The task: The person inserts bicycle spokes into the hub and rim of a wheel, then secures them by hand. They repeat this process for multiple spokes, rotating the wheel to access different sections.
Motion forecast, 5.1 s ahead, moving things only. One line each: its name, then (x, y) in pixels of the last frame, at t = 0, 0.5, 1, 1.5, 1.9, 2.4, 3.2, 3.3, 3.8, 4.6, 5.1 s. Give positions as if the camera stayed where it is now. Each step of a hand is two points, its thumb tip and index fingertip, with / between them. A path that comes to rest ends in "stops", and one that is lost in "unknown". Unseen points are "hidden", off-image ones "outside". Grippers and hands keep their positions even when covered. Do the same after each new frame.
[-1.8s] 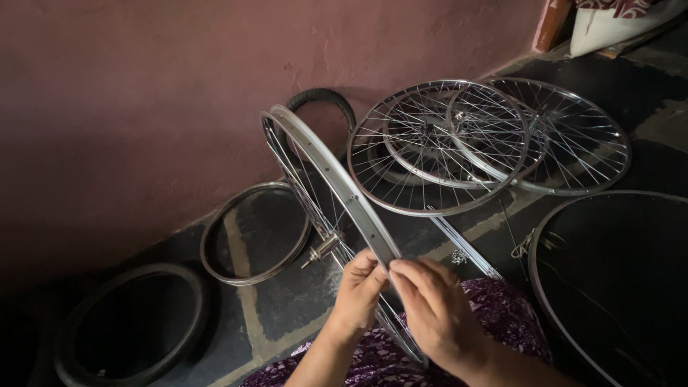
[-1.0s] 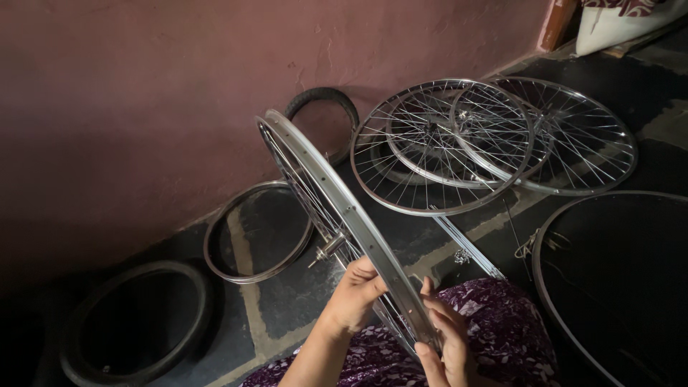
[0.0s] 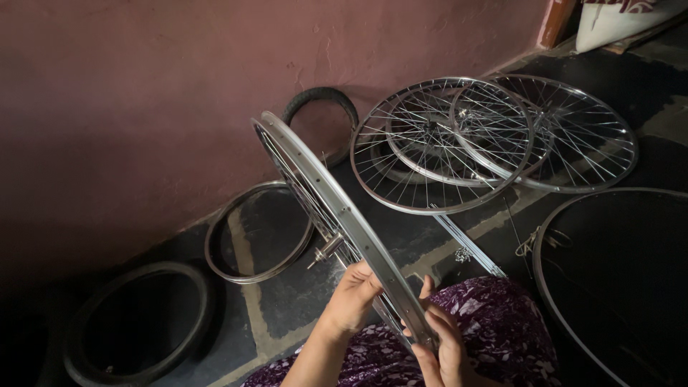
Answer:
partly laced bicycle wheel: (340, 235) (339, 236) (339, 235) (307, 223) (281, 230) (279, 232) (281, 232) (282, 230) (294, 233) stops
left hand: (386, 274)/(396, 276) (382, 277)/(393, 279) (384, 273)/(398, 264) (318, 278)/(282, 251) (219, 311)/(216, 274) (216, 324)/(212, 295) (234, 319)/(225, 297) (237, 320)/(236, 288) (254, 321)/(247, 292) (269, 362)/(259, 342) (276, 332)/(251, 301)
right hand: (417, 339)/(428, 311) (415, 344)/(426, 315) (415, 343)/(427, 313) (328, 367)/(323, 321) (350, 279)/(332, 280) (326, 212)/(323, 215) (293, 240)/(278, 233) (286, 248)/(262, 239) (275, 258)/(258, 247) (287, 243)/(282, 240) (294, 244)/(293, 243)

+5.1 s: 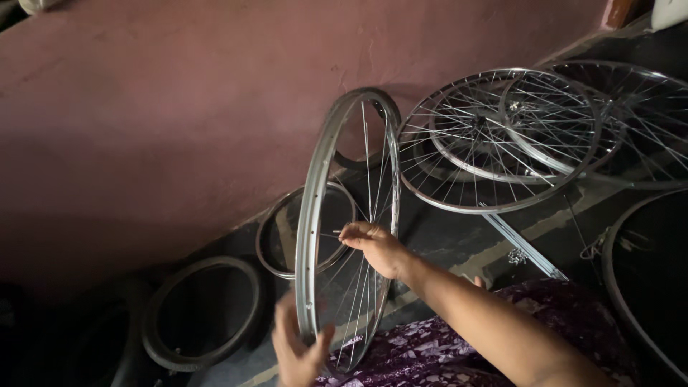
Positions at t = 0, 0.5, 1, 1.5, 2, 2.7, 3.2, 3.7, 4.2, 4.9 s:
partly laced bicycle wheel: (347, 233) (351, 232) (331, 225) (336, 218) (330, 218) (375, 215) (397, 232) (407, 230) (398, 238) (386, 245)
left hand: (332, 325)/(307, 294) (317, 291)/(321, 265) (292, 312)/(289, 287) (295, 317)/(290, 289) (299, 315)/(293, 285) (399, 230)/(389, 213) (480, 290)/(468, 275) (466, 284)/(467, 275) (466, 285)/(470, 290) (448, 293)/(437, 288)
right hand: (345, 242)/(344, 240) (384, 247)/(369, 237) (528, 241)/(528, 240) (519, 256)/(519, 256) (512, 248)/(510, 249) (471, 298)/(467, 293) (482, 357)/(479, 350) (485, 373)/(484, 368) (478, 375)/(478, 375) (471, 385)/(469, 379)

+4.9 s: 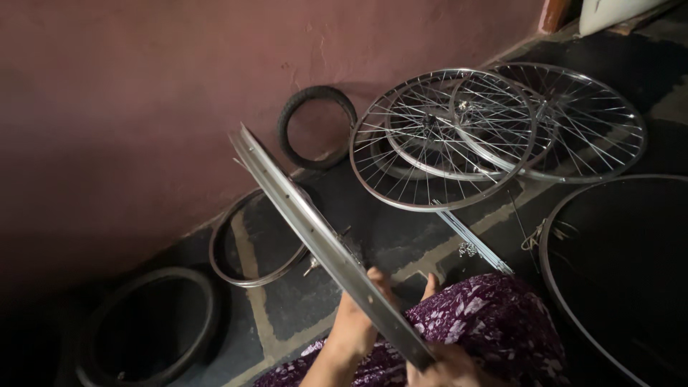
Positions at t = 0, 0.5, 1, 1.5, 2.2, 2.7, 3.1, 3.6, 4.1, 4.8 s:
partly laced bicycle wheel: (331, 252) (343, 241) (358, 235) (358, 236) (347, 240) stops
left hand: (391, 297)/(380, 293) (395, 309)/(402, 313) (405, 294)/(413, 291) (405, 292)/(412, 288) (397, 289)/(405, 282) (395, 286)/(403, 282) (394, 286)/(402, 281) (391, 281)/(400, 279) (387, 297)/(393, 280) (392, 293)/(401, 290)
right hand: (414, 386)/(412, 380) (416, 378)/(408, 355) (444, 372)/(444, 367) (434, 296)/(431, 286) (402, 308)/(405, 292) (402, 304)/(405, 289) (403, 308)/(405, 293) (404, 308)/(405, 293) (403, 316)/(398, 297) (428, 333)/(431, 304)

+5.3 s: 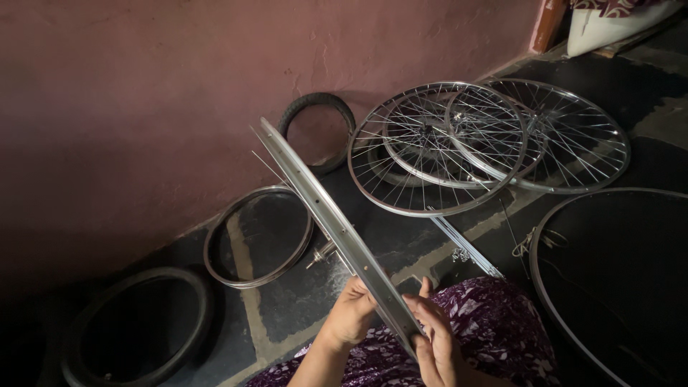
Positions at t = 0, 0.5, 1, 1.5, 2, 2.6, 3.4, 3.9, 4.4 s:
partly laced bicycle wheel: (340, 240) (339, 244) (339, 241) (304, 230) (284, 235) (298, 235) (307, 233) stops
left hand: (383, 292)/(392, 292) (381, 297)/(391, 301) (387, 289)/(392, 272) (299, 312)/(282, 275) (224, 340)/(218, 310) (248, 338)/(242, 311) (267, 335)/(263, 300) (269, 344)/(260, 306) (282, 351)/(271, 326)
right hand: (417, 333)/(416, 305) (420, 338)/(415, 309) (420, 334)/(411, 304) (331, 354)/(310, 337) (334, 229)/(333, 226) (314, 233)/(321, 232) (306, 238)/(312, 235) (312, 224)/(308, 217) (304, 248)/(303, 245)

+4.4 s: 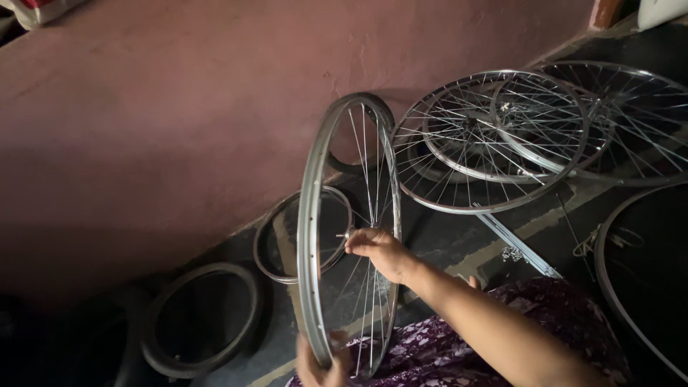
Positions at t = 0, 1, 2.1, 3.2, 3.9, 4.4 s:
partly laced bicycle wheel: (350, 235) (332, 232) (337, 209) (397, 234) (394, 238) (387, 240)
left hand: (333, 347)/(322, 322) (311, 340)/(291, 299) (299, 284)/(300, 259) (444, 275)/(451, 275) (436, 284)/(444, 290) (429, 283)/(437, 284)
right hand: (350, 248)/(349, 245) (518, 242)/(518, 244) (479, 243)/(478, 245) (470, 384)/(469, 380) (469, 379)/(466, 380) (466, 376)/(460, 372)

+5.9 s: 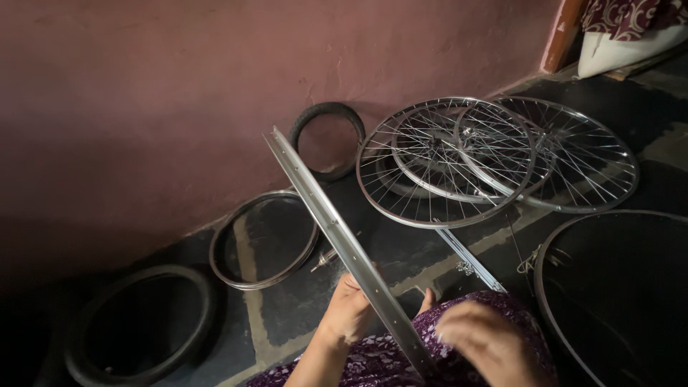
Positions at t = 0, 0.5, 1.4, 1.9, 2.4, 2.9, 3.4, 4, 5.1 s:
left hand: (377, 288)/(380, 286) (375, 284)/(384, 278) (371, 283)/(380, 280) (383, 272)/(392, 270) (384, 269)/(394, 268) (384, 267)/(395, 265) (380, 270)/(390, 268) (384, 265)/(394, 265) (382, 264)/(393, 263)
right hand: (447, 340)/(441, 336) (393, 295)/(384, 280) (382, 298)/(378, 276) (414, 277)/(413, 264) (402, 279)/(397, 264) (396, 277)/(395, 262) (392, 278)/(392, 265) (393, 278)/(393, 262) (392, 275)/(394, 258)

